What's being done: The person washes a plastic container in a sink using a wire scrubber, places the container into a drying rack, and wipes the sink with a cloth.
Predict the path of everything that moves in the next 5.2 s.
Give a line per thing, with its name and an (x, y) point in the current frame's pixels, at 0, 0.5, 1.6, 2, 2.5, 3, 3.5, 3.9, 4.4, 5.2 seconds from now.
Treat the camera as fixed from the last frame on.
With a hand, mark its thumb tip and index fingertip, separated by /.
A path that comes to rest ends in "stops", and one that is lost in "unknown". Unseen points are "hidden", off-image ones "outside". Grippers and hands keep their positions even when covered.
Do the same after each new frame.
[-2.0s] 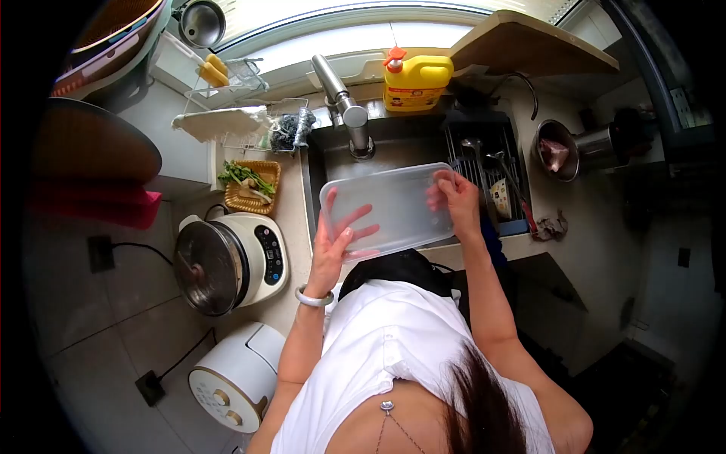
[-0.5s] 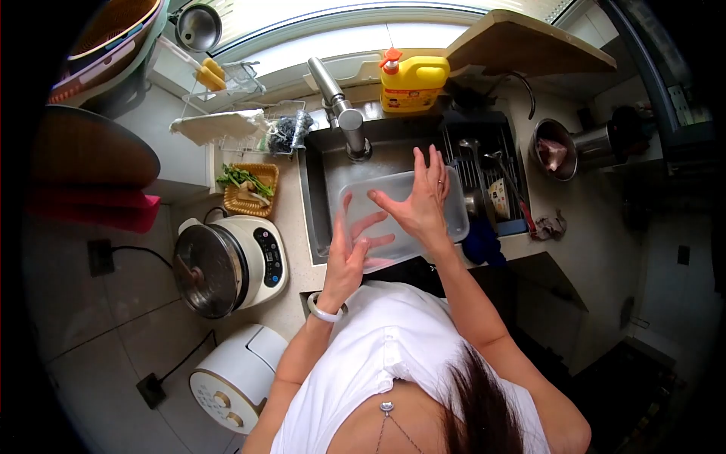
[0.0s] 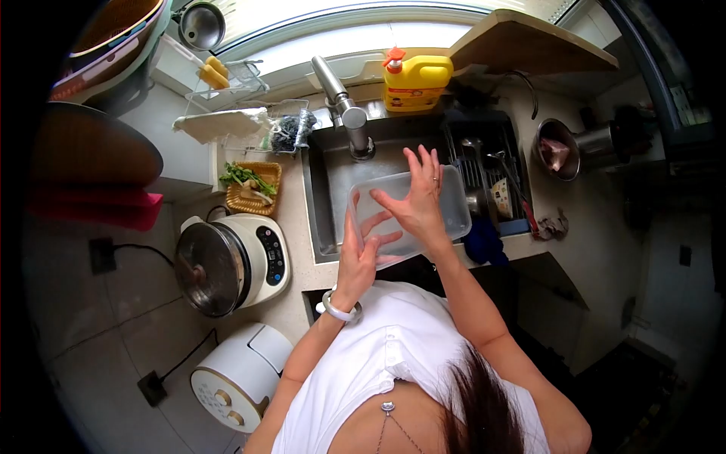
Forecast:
clear rectangular plastic container: (406, 216) (390, 207) (354, 201) (353, 200) (353, 201) (356, 201) stops
left hand: (375, 236)/(353, 195) (365, 230)/(339, 192) (338, 240)/(304, 208) (338, 239)/(302, 208) (340, 239)/(312, 208) (333, 240)/(305, 209) (319, 235)/(310, 208) (325, 234)/(314, 209) (321, 230)/(316, 206) (323, 229)/(319, 204)
right hand: (374, 196)/(409, 151) (351, 219)/(367, 167) (364, 191)/(385, 172) (365, 208)/(382, 188) (366, 211)/(383, 191) (375, 227)/(385, 200) (362, 239)/(369, 212) (354, 250)/(357, 224) (354, 247)/(358, 222) (354, 252)/(358, 229)

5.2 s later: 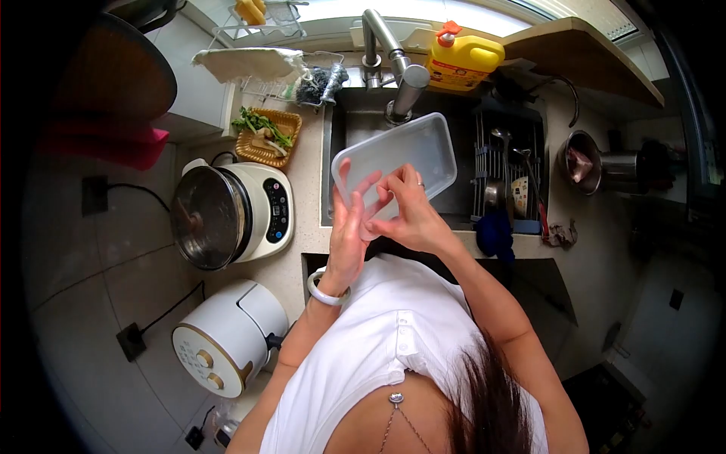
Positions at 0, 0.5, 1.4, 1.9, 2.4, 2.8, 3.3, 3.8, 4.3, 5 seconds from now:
clear rectangular plastic container: (394, 169) (394, 167) (391, 160) (392, 162) (394, 166) (404, 168) (414, 180) (422, 163) (410, 154) (431, 151)
metal faucet handle: (372, 76) (372, 76) (372, 76) (372, 76) (372, 76) (372, 76) (372, 76) (387, 73) (383, 74) (381, 74)
left hand: (352, 191)/(348, 163) (358, 193)/(347, 162) (355, 187)/(346, 156) (351, 189)/(346, 160) (358, 191)/(346, 159) (365, 190)/(359, 159) (358, 182)/(361, 165) (398, 90)/(401, 68) (405, 91)/(406, 89) (399, 130)/(400, 123)
right hand: (377, 221)/(385, 198) (377, 222)/(388, 196) (388, 207)/(399, 192) (380, 212)/(390, 197) (407, 194)/(422, 182) (410, 200)/(423, 190) (463, 172)/(485, 156) (457, 181)/(456, 159) (440, 162)/(437, 150) (462, 161)/(470, 152)

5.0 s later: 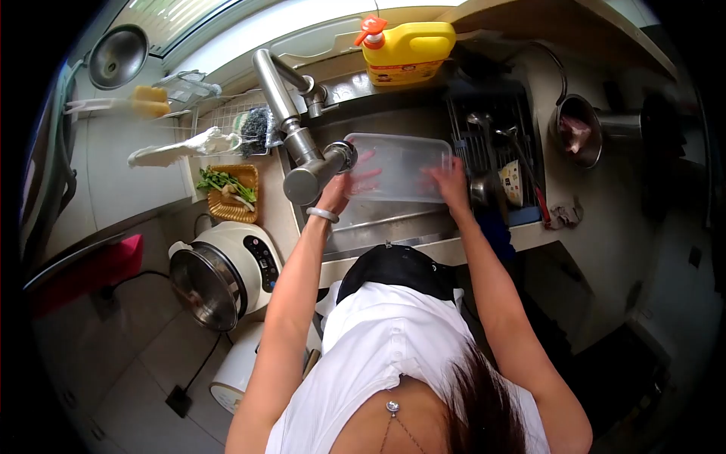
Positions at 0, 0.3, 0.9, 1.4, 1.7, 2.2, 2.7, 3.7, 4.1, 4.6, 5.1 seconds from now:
clear rectangular plastic container: (397, 168) (402, 161) (401, 169) (399, 186) (393, 183) (397, 173) (386, 172) (382, 164) (377, 160) (383, 146) (385, 175)
left hand: (353, 160)/(356, 145) (354, 158)/(358, 142) (353, 165)/(360, 151) (351, 171)/(358, 161) (348, 168)/(363, 161) (356, 166)/(360, 154) (349, 173)/(354, 159) (336, 159)/(340, 150) (368, 146)/(339, 137) (403, 193)/(412, 180) (344, 171)/(340, 170)
right hand: (436, 168)/(444, 153) (384, 179)/(389, 178) (369, 173)/(370, 171) (366, 191)/(363, 190) (360, 196)/(358, 195) (370, 160)/(371, 154) (399, 154)/(408, 138) (428, 151)/(429, 139) (414, 155)/(409, 146) (427, 143)/(425, 136) (434, 167)/(430, 158)

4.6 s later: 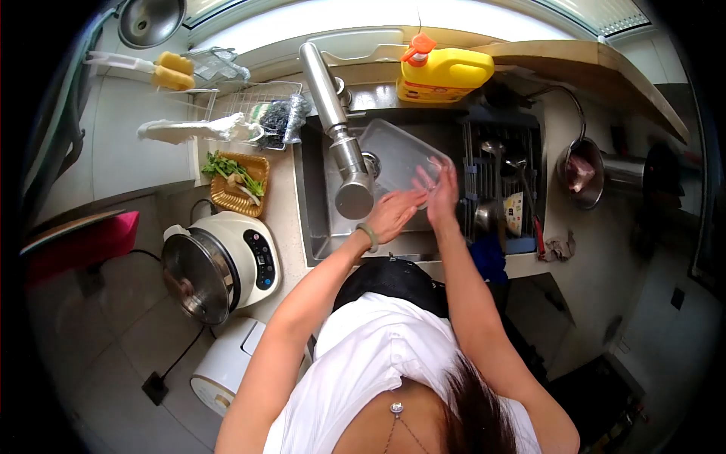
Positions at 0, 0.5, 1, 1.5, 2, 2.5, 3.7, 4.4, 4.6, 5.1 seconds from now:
clear rectangular plastic container: (399, 161) (397, 189) (399, 185) (411, 184) (411, 185) (410, 190) (352, 204) (409, 194) (408, 195) (402, 194)
steel wire scrubber: (276, 120) (276, 120) (276, 120) (276, 120) (276, 120) (276, 120) (293, 162) (381, 188) (373, 209) (374, 199)
left hand: (415, 211)/(424, 198) (358, 179)/(353, 177) (372, 202)/(377, 178) (378, 202)/(383, 171) (377, 204)/(383, 175) (380, 193)/(382, 176) (347, 191)/(341, 177) (361, 182)/(377, 175) (357, 185)/(376, 177) (356, 187)/(365, 174)
right hand: (444, 165)/(441, 157) (445, 189)/(442, 179) (382, 174)/(392, 148) (379, 178)/(397, 142) (381, 177)/(396, 146) (385, 159)/(388, 151) (300, 174)/(290, 164) (381, 194)/(382, 170) (378, 216)/(370, 200) (374, 204)/(368, 192)

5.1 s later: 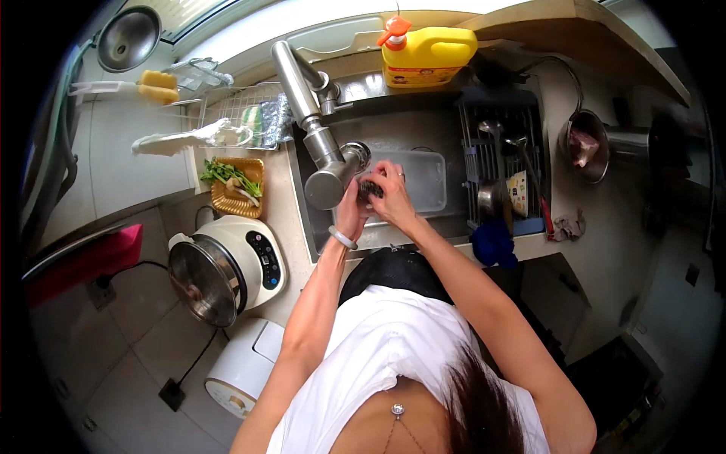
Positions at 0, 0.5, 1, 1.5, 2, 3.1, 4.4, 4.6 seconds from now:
steel wire scrubber: (371, 190) (372, 176) (384, 158) (364, 185) (366, 195) (379, 173) (375, 166) (380, 161)
right hand: (370, 195)/(364, 182) (368, 180)/(370, 168) (376, 164)/(383, 152) (365, 194)/(357, 183) (366, 207)/(362, 197) (374, 176)/(372, 169) (363, 164)/(368, 159) (368, 156)/(373, 152)

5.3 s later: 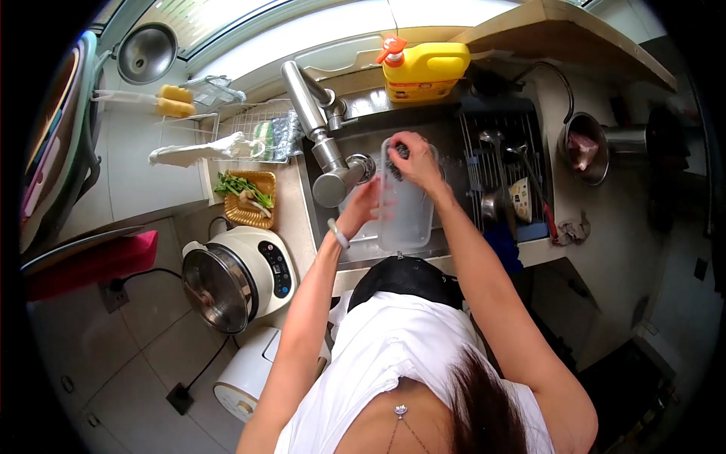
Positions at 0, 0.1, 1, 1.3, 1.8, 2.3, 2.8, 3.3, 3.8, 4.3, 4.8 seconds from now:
clear rectangular plastic container: (407, 195) (399, 201) (394, 186) (376, 170) (399, 192) (383, 178) (393, 184) (387, 180) (388, 175) (398, 179) (391, 166)
steel wire scrubber: (398, 158) (380, 164) (395, 150) (385, 197) (395, 151) (414, 189) (415, 153) (403, 151) (405, 171) (421, 155) (388, 201)
left hand: (381, 196)/(384, 175) (379, 169)/(393, 163) (369, 169)/(370, 156) (346, 155)/(349, 143) (374, 170)/(374, 158) (358, 171)/(349, 158) (351, 177)/(370, 169) (357, 188)/(367, 171) (351, 188)/(364, 172) (362, 190)/(371, 172) (345, 180)/(358, 167)
right hand: (391, 150)/(394, 145) (372, 166)/(372, 157) (389, 143)/(392, 139) (378, 195)/(381, 188) (390, 146)/(394, 139) (412, 179)/(421, 178) (407, 150)/(413, 141) (399, 152)/(411, 137) (406, 175)/(407, 159) (419, 156)/(427, 141) (391, 203)/(387, 186)

